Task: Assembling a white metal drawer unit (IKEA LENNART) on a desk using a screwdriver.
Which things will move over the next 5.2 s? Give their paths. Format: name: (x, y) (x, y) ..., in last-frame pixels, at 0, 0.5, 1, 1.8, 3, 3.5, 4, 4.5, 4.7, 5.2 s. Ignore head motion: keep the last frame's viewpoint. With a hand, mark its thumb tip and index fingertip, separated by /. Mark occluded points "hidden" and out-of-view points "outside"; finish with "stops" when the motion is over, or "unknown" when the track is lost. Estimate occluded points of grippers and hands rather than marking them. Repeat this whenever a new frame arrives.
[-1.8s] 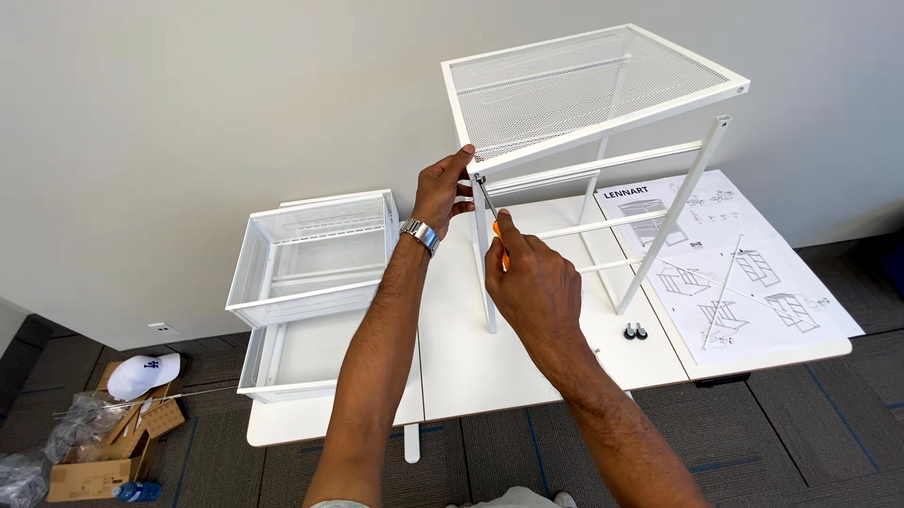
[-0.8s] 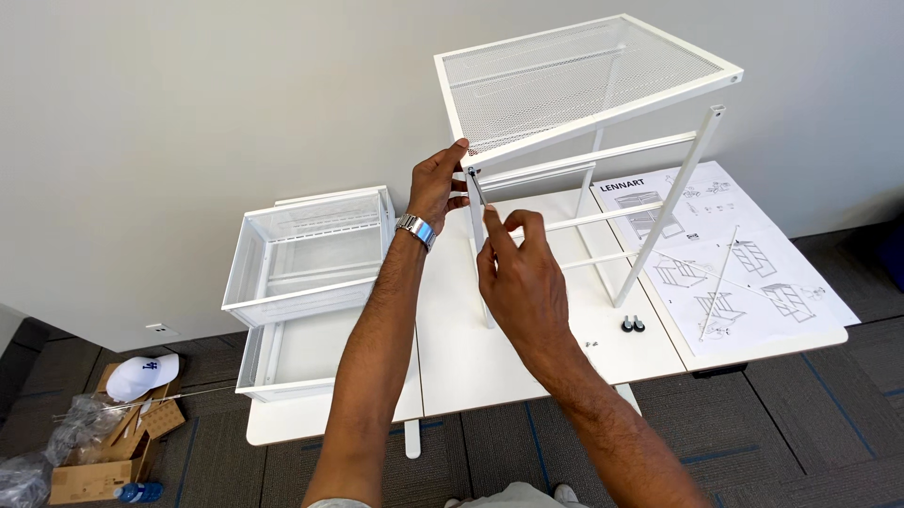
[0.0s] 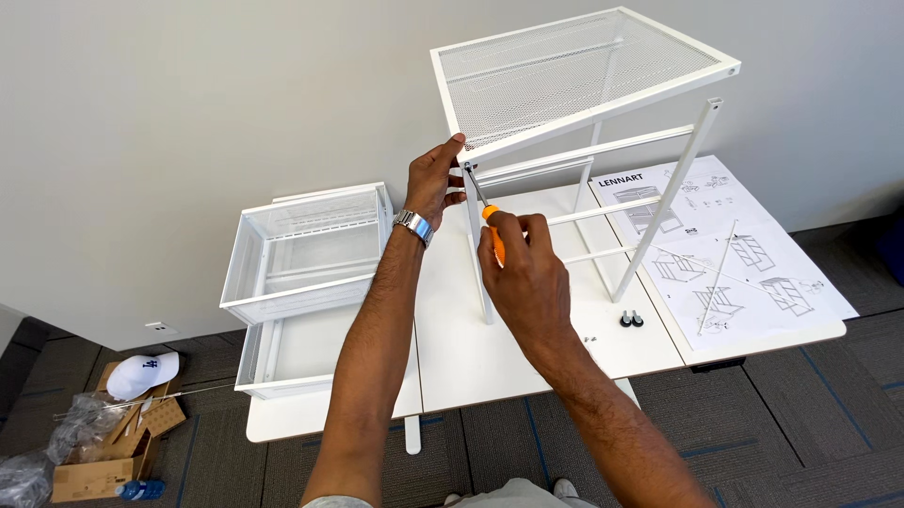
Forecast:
left hand: (462, 135)/(467, 152) (461, 135)/(467, 151) (461, 134)/(467, 152) (461, 135)/(466, 153) (462, 136)/(467, 153) (461, 135)/(466, 153) (462, 134)/(467, 155) (462, 135)/(466, 156) (463, 135)/(468, 153) (457, 114)/(459, 129)

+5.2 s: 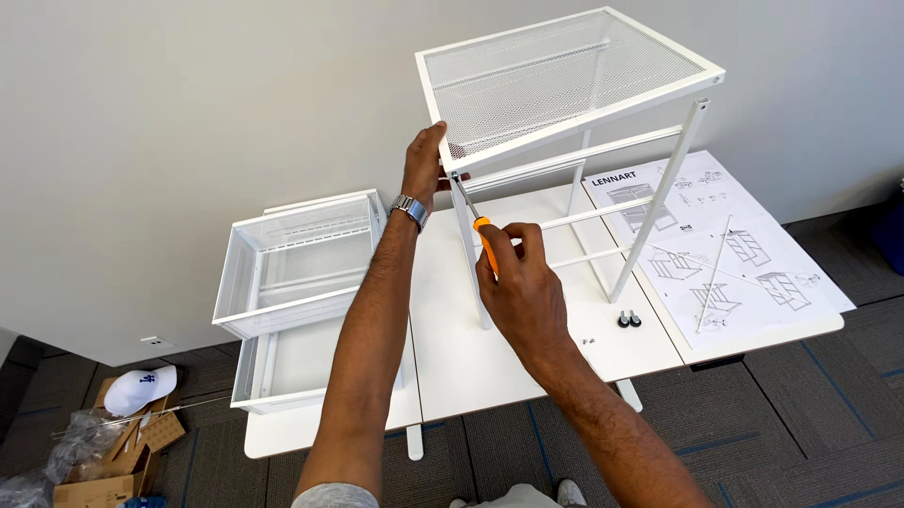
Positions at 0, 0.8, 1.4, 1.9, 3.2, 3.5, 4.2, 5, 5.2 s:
right hand: (494, 255)/(485, 230) (468, 253)/(482, 223) (478, 242)/(485, 209) (491, 255)/(487, 234) (485, 222)/(498, 214) (475, 242)/(472, 233) (474, 256)/(480, 227) (484, 236)/(495, 206) (485, 260)/(488, 229)

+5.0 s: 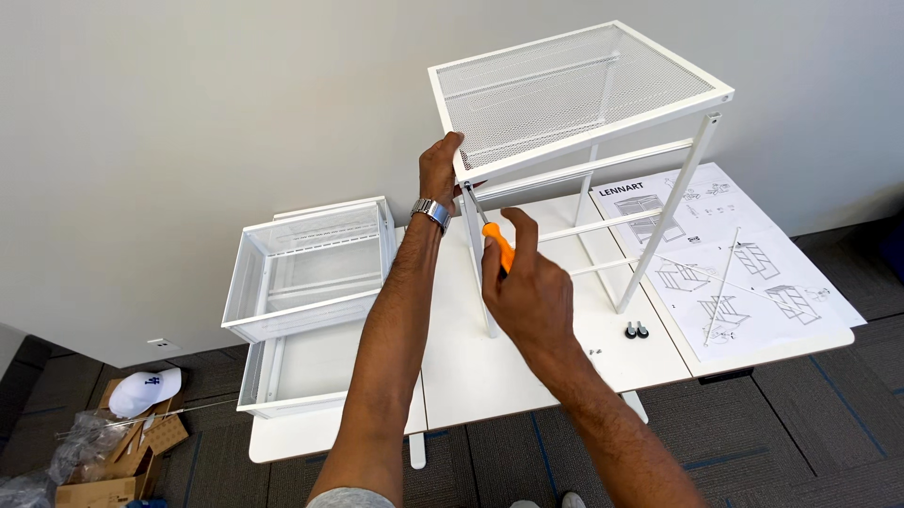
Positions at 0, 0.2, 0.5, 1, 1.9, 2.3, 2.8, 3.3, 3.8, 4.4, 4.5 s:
right hand: (495, 244)/(507, 214) (495, 267)/(499, 236) (508, 253)/(506, 237) (508, 248)/(503, 235) (499, 260)/(491, 234) (487, 253)/(485, 248) (484, 256)/(491, 235) (481, 253)/(491, 239) (486, 253)/(484, 236) (484, 263)/(476, 236) (483, 256)/(477, 237)

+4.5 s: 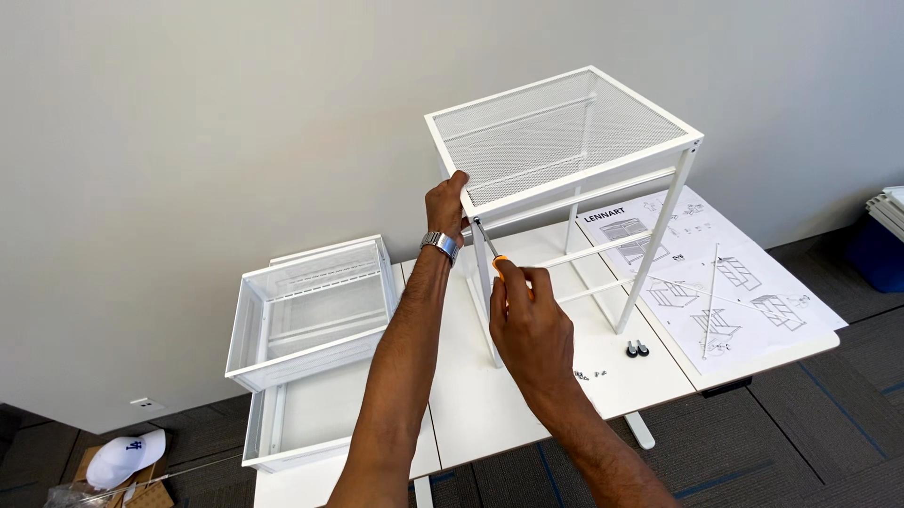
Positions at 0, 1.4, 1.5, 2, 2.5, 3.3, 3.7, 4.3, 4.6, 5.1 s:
right hand: (506, 282)/(501, 264) (508, 275)/(505, 260) (513, 271)/(511, 264) (511, 284)/(515, 266) (496, 298)/(502, 270) (495, 291)/(504, 269) (504, 282)/(501, 263) (521, 285)/(514, 264) (502, 277)/(508, 264) (517, 290)/(517, 259)

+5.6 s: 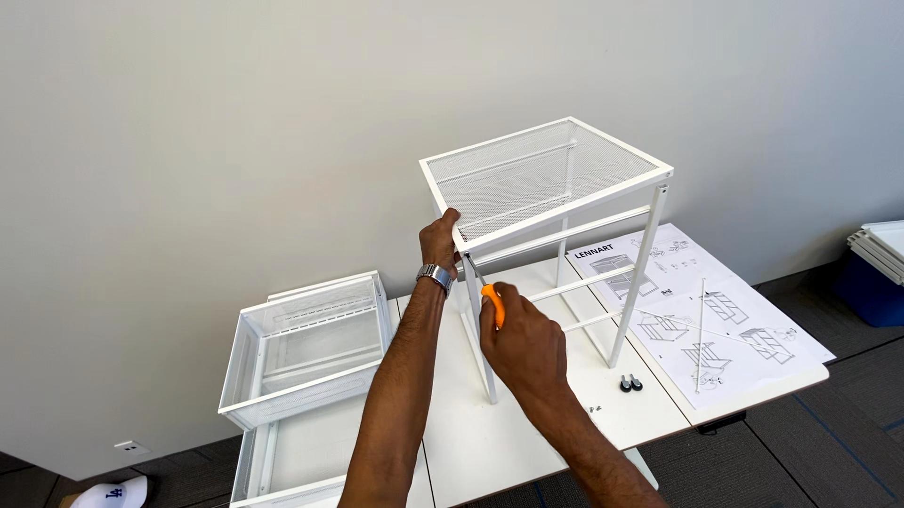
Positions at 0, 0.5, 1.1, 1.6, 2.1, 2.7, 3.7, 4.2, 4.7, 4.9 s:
orange-handled screwdriver: (489, 292) (493, 285) (491, 294) (489, 291) (494, 295) (495, 301) (595, 335) (642, 408) (640, 435) (644, 431)
white mesh top panel: (540, 175) (540, 175) (539, 175) (539, 174) (537, 175) (538, 176) (556, 178) (504, 231) stops
left hand: (461, 215)/(463, 224) (460, 217)/(462, 223) (460, 216)/(461, 222) (459, 216)/(460, 223) (458, 217)/(460, 222) (458, 217)/(459, 222) (428, 257)/(438, 263) (449, 402)/(461, 401) (555, 429)/(567, 423) (564, 426)/(573, 422)
right hand: (489, 303)/(498, 291) (507, 305)/(503, 288) (496, 321)/(495, 287) (490, 307)/(496, 299) (501, 301)/(509, 284) (502, 303)/(504, 294) (610, 334)/(592, 333) (648, 411)/(644, 409) (643, 438)/(642, 437) (646, 434)/(646, 433)

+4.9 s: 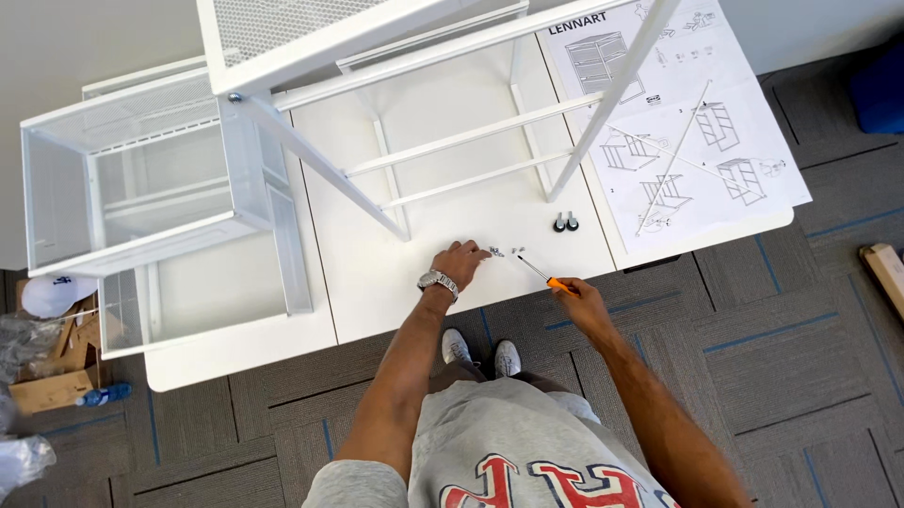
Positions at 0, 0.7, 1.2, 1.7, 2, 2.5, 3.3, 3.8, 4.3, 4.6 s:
orange-handled screwdriver: (551, 282) (548, 245) (602, 231) (615, 235) (618, 211) (667, 173) (716, 127) (718, 136) (707, 100) (721, 85)
white mesh top panel: (304, 25) (304, 25) (304, 25) (304, 25) (304, 25) (304, 25) outside outside stops
small metal screw: hidden (486, 233) (523, 215) (543, 201) (572, 166) (637, 95) (689, 18) (694, 34) outside outside
left hand: (476, 262)/(487, 256) (482, 234)/(482, 226) (515, 216)/(518, 210) (541, 195)/(545, 192) (571, 154)/(582, 152) (599, 21)/outside outside outside outside outside
right hand: (550, 289)/(554, 282) (552, 252)/(555, 239) (608, 241)/(610, 223) (626, 244)/(616, 236) (633, 233)/(626, 211) (676, 203)/(672, 178) (719, 156)/(730, 135) (720, 164)/(729, 146) (701, 137)/(736, 108) (712, 126)/(751, 93)

